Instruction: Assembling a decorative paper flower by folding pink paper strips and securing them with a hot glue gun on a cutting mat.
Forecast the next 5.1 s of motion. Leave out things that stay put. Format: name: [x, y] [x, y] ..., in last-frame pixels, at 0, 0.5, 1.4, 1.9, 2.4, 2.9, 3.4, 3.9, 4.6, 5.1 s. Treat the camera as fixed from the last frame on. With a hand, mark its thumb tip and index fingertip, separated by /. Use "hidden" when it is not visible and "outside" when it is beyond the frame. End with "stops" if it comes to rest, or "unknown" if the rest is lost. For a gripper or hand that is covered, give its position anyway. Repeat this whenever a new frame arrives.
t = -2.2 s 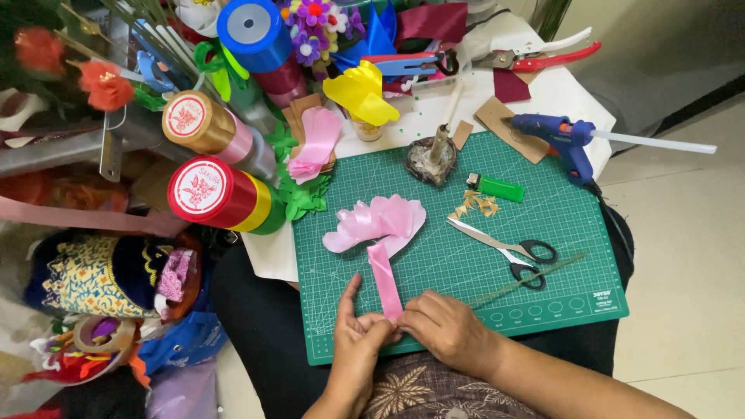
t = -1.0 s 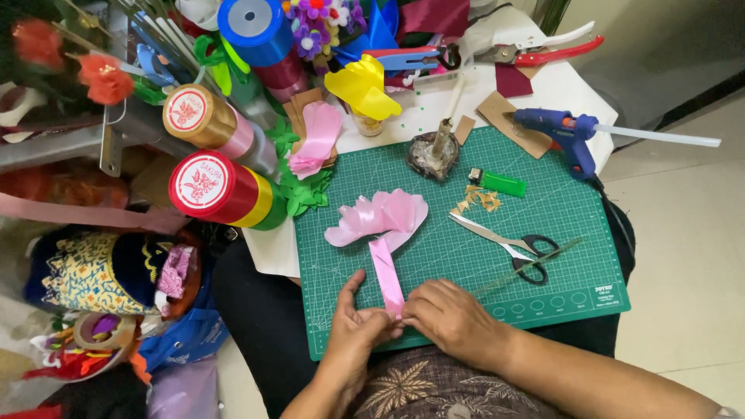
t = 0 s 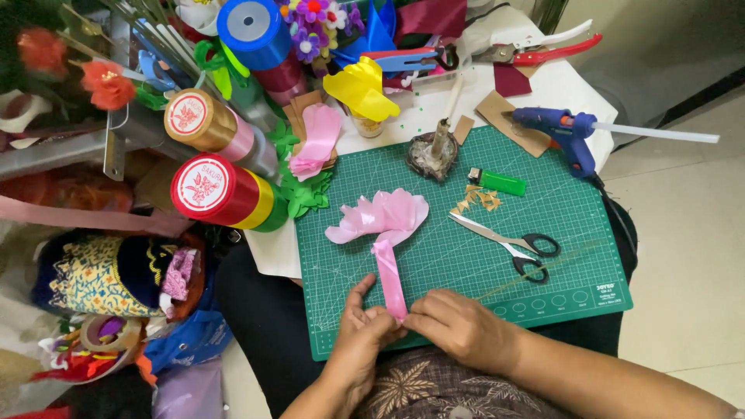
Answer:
pink ribbon strip: [390, 280] [391, 281] [399, 282] [397, 281] [394, 282] [398, 284] [400, 283] [409, 283] [404, 284] [408, 290]
thin green wire stem: [501, 287] [502, 294] [509, 322] [509, 321] [512, 319] [512, 321] [518, 322] [515, 324] [519, 311] [526, 305]
left hand: [394, 319]/[374, 277] [398, 318]/[367, 267] [389, 337]/[359, 263] [396, 322]/[355, 262] [396, 316]/[361, 269] [398, 320]/[359, 264] [395, 320]/[363, 265] [407, 325]/[352, 265] [400, 314]/[362, 264] [410, 312]/[382, 259]
right hand: [414, 326]/[406, 316] [410, 325]/[405, 316] [407, 325]/[416, 316] [406, 323]/[418, 314] [405, 326]/[415, 320] [406, 328]/[418, 320] [406, 326]/[417, 321] [409, 324]/[421, 315] [420, 324]/[415, 317] [432, 327]/[424, 323]

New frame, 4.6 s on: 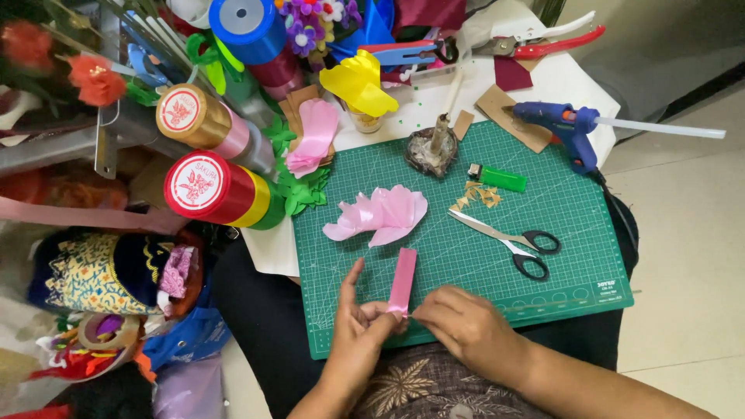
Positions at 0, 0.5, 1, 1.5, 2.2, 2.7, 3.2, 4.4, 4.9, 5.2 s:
pink ribbon strip: [403, 282] [407, 288] [403, 288] [406, 285] [413, 291] [415, 278] [430, 270] [425, 270] [411, 280] [416, 282]
thin green wire stem: [519, 308] [526, 302] [518, 309] [516, 321] [516, 324] [521, 329] [510, 336] [535, 296] [532, 299] [533, 303]
left hand: [399, 312]/[360, 261] [409, 310]/[380, 256] [405, 311]/[374, 257] [407, 309]/[367, 254] [413, 322]/[374, 256] [409, 315]/[372, 261] [404, 291]/[347, 251] [421, 283]/[403, 226] [409, 270]/[373, 210] [412, 276]/[379, 213]
right hand: [419, 322]/[414, 315] [431, 324]/[423, 321] [428, 327]/[422, 322] [428, 325]/[421, 316] [430, 327]/[427, 328] [432, 318]/[424, 311] [423, 306]/[420, 302] [446, 308]/[436, 304] [442, 311]/[432, 308] [440, 310]/[432, 310]

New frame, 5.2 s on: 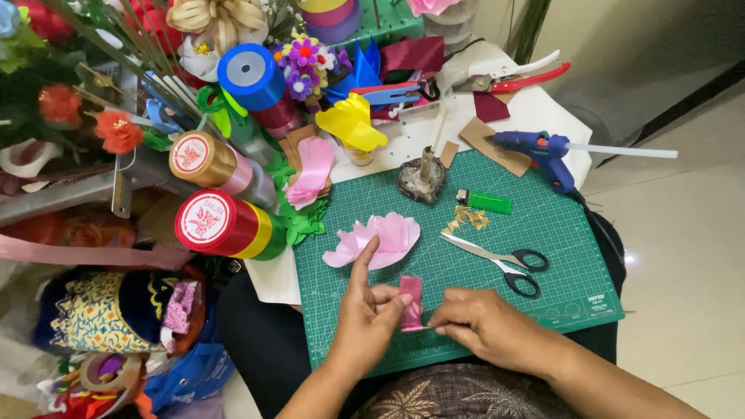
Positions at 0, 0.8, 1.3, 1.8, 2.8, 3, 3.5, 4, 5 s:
pink ribbon strip: [412, 303] [416, 303] [410, 300] [409, 287] [403, 285] [403, 284] [407, 288] [410, 299] [409, 298]
thin green wire stem: [524, 319] [523, 323] [515, 326] [513, 328] [506, 326] [498, 326] [492, 344] [482, 357] [452, 347]
left hand: [408, 297]/[375, 239] [411, 305]/[383, 247] [409, 316]/[371, 244] [401, 311]/[364, 273] [398, 308]/[348, 276] [397, 307]/[349, 275] [397, 307]/[347, 273] [398, 311]/[350, 275] [410, 309]/[391, 289]
right hand: [437, 330]/[429, 330] [438, 324]/[425, 323] [437, 323]/[437, 325] [436, 316]/[432, 312] [424, 320]/[420, 312] [423, 318]/[419, 311] [423, 321]/[418, 315] [420, 324]/[416, 327] [413, 289]/[415, 293]

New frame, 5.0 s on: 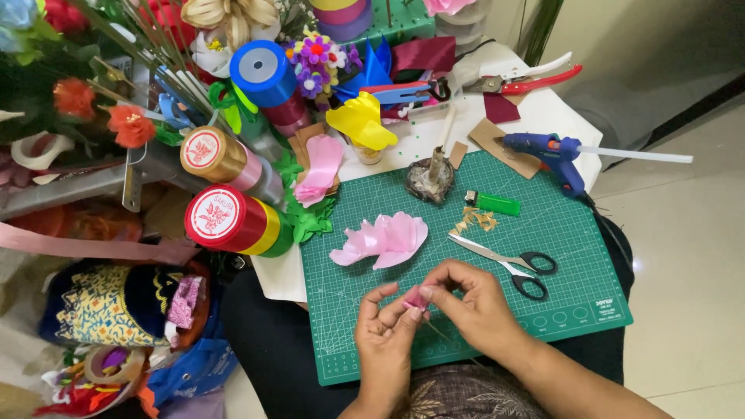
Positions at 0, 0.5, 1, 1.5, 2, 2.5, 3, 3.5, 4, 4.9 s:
pink ribbon strip: [417, 298] [402, 289] [410, 292] [408, 300] [407, 300] [408, 305] [409, 309] [405, 313] [406, 304] [413, 311]
thin green wire stem: [460, 348] [447, 338] [515, 333] [522, 326] [522, 320] [519, 322] [512, 339] [511, 342] [509, 345] [484, 368]
left hand: [418, 309]/[399, 289] [395, 302]/[365, 280] [405, 298]/[386, 264] [409, 300]/[379, 251] [408, 299]/[374, 249] [410, 309]/[378, 250] [413, 329]/[374, 252] [407, 326]/[374, 255] [408, 314]/[367, 259] [412, 318]/[357, 272]
right hand: [422, 289]/[424, 294] [420, 316]/[421, 292] [441, 320]/[433, 314] [443, 326]/[438, 321] [445, 327]/[437, 318] [448, 324]/[438, 323] [449, 325]/[440, 328] [442, 338]/[433, 332] [437, 326]/[429, 320] [437, 339]/[432, 338]

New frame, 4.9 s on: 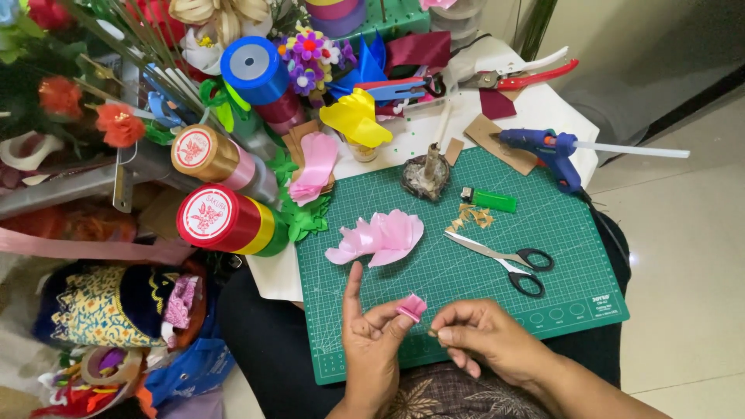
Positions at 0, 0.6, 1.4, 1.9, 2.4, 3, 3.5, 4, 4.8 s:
pink ribbon strip: [412, 307] [407, 306] [415, 297] [398, 286] [397, 283] [401, 282] [399, 281] stops
thin green wire stem: [483, 364] [472, 362] [478, 355] [475, 345] [464, 341] stops
blue hot glue gun: [546, 145] [546, 145] [546, 145] [546, 145] [547, 144] [502, 306] [484, 312] [486, 312] [490, 315]
left hand: [410, 314]/[355, 269] [407, 310]/[355, 265] [414, 308]/[409, 294] [393, 288]/[395, 283] [393, 284]/[396, 280] [399, 288]/[400, 281] [398, 289]/[397, 282] stops
right hand: [436, 335]/[431, 334] [431, 334]/[426, 318] [420, 309]/[413, 306] [492, 249]/[494, 234] [532, 161]/[545, 164] [490, 329]/[490, 303] [471, 325]/[474, 314] [476, 325]/[483, 323] [479, 328]/[488, 328]

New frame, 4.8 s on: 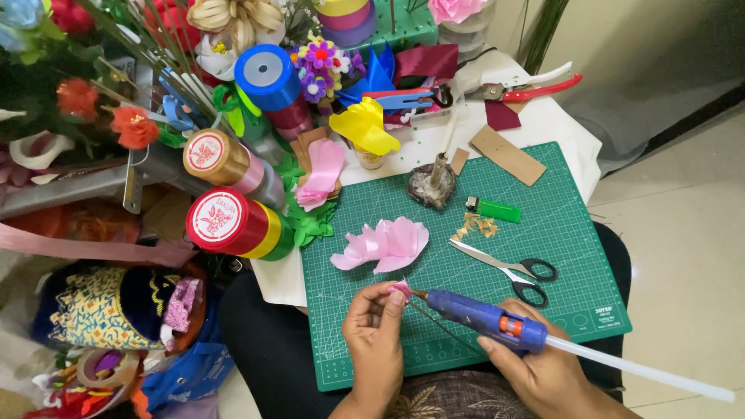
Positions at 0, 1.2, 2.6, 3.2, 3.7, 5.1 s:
pink ribbon strip: [399, 289] [395, 289] [384, 270] [392, 277] [390, 285] [390, 303]
thin green wire stem: [468, 348] [479, 353] [475, 322] [487, 326] [466, 331] [456, 349]
blue hot glue gun: [495, 324] [511, 284] [548, 163] stops
left hand: [399, 293]/[398, 287] [393, 294]/[392, 286] [379, 275]/[380, 270] [391, 280]/[396, 277] [390, 286]/[389, 284] [401, 304]/[390, 306]
right hand: [483, 337]/[492, 337] [498, 301]/[499, 289] [440, 322]/[443, 293] [444, 316]/[443, 304] [439, 321]/[433, 313] [441, 339]/[430, 337]

